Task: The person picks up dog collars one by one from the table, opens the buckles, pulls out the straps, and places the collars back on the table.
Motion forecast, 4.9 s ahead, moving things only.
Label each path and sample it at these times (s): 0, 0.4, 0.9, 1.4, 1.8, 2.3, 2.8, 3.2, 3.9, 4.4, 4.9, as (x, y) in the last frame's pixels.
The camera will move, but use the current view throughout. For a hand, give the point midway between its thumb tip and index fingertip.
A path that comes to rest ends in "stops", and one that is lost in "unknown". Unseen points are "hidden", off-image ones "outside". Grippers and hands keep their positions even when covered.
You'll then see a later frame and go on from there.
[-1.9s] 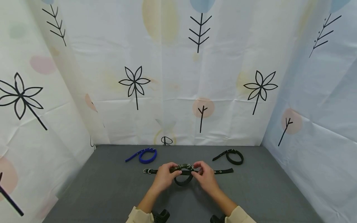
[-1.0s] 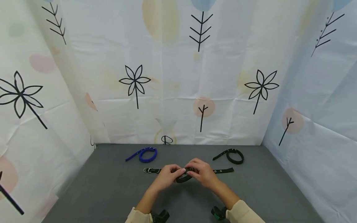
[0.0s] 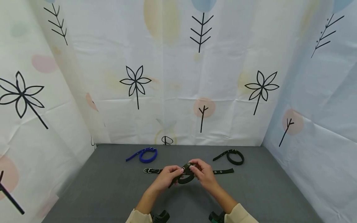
right hand: (189, 166) (189, 167) (185, 173) (188, 167) (192, 163) (193, 160) (193, 159) (191, 161) (191, 160) (192, 161) (195, 160)

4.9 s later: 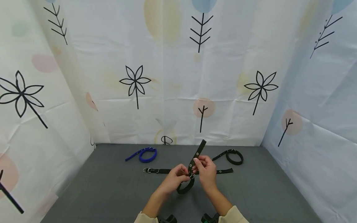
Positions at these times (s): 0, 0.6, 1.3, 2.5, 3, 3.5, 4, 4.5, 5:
olive green dog collar: (189, 177) (188, 178) (181, 180) (182, 178) (182, 178) (182, 181) (184, 185) (185, 187) (184, 189)
left hand: (188, 177) (186, 174) (180, 168) (173, 164) (169, 163) (173, 165) (177, 169) (175, 168) (169, 172)
right hand: (195, 160) (192, 161) (184, 173) (192, 173) (196, 176) (195, 176) (187, 172) (190, 171) (198, 176)

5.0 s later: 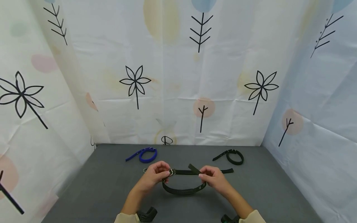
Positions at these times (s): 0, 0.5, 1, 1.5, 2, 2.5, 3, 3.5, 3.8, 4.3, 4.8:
olive green dog collar: (184, 190) (184, 189) (190, 182) (190, 181) (188, 178) stops
dark green dog collar: (233, 156) (233, 156) (233, 156) (233, 156) (233, 156) (233, 156) (233, 156) (232, 156) (231, 156) (224, 159) (216, 160)
left hand: (169, 173) (158, 168) (148, 167) (143, 173) (143, 174) stops
right hand: (199, 176) (215, 168) (232, 170) (233, 180) (231, 180) (234, 179) (237, 162) (239, 155) (238, 156) (233, 160) (224, 159)

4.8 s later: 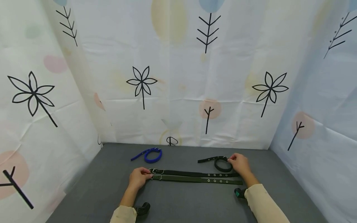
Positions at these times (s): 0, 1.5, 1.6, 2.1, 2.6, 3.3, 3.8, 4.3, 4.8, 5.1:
dark green dog collar: (221, 163) (194, 174) (193, 175) (191, 179) (190, 180) (188, 179) (188, 177) stops
left hand: (149, 176) (153, 169) (156, 168) (177, 172) (184, 175) (187, 176) stops
right hand: (230, 161) (201, 169) (199, 171) (196, 173) (194, 175) (188, 175) (190, 174) (193, 172) (189, 173) (189, 175)

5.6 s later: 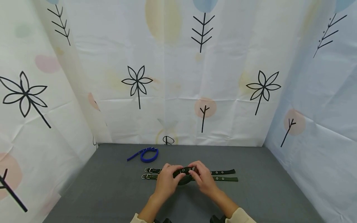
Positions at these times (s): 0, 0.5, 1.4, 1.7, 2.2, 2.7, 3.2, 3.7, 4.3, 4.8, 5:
right hand: (188, 171) (192, 167) (186, 173) (190, 169) (195, 167) (199, 164) (198, 163) (193, 165) stops

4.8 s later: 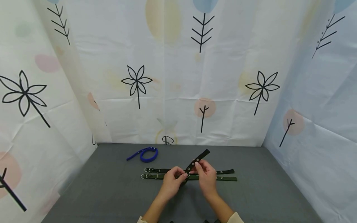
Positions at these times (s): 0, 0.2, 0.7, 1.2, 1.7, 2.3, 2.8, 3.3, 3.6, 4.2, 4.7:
dark green dog collar: (187, 174) (187, 174) (185, 178) (185, 180) (186, 181) (188, 181) (188, 180) (188, 185) stops
left hand: (185, 176) (185, 175) (184, 172) (184, 172) (182, 170) (181, 170) (179, 170) (184, 173) (183, 173) (182, 172) (181, 171)
right hand: (194, 163) (193, 163) (188, 170) (187, 173) (190, 174) (193, 179) (195, 180) (190, 176) (188, 176) (192, 177) (195, 177)

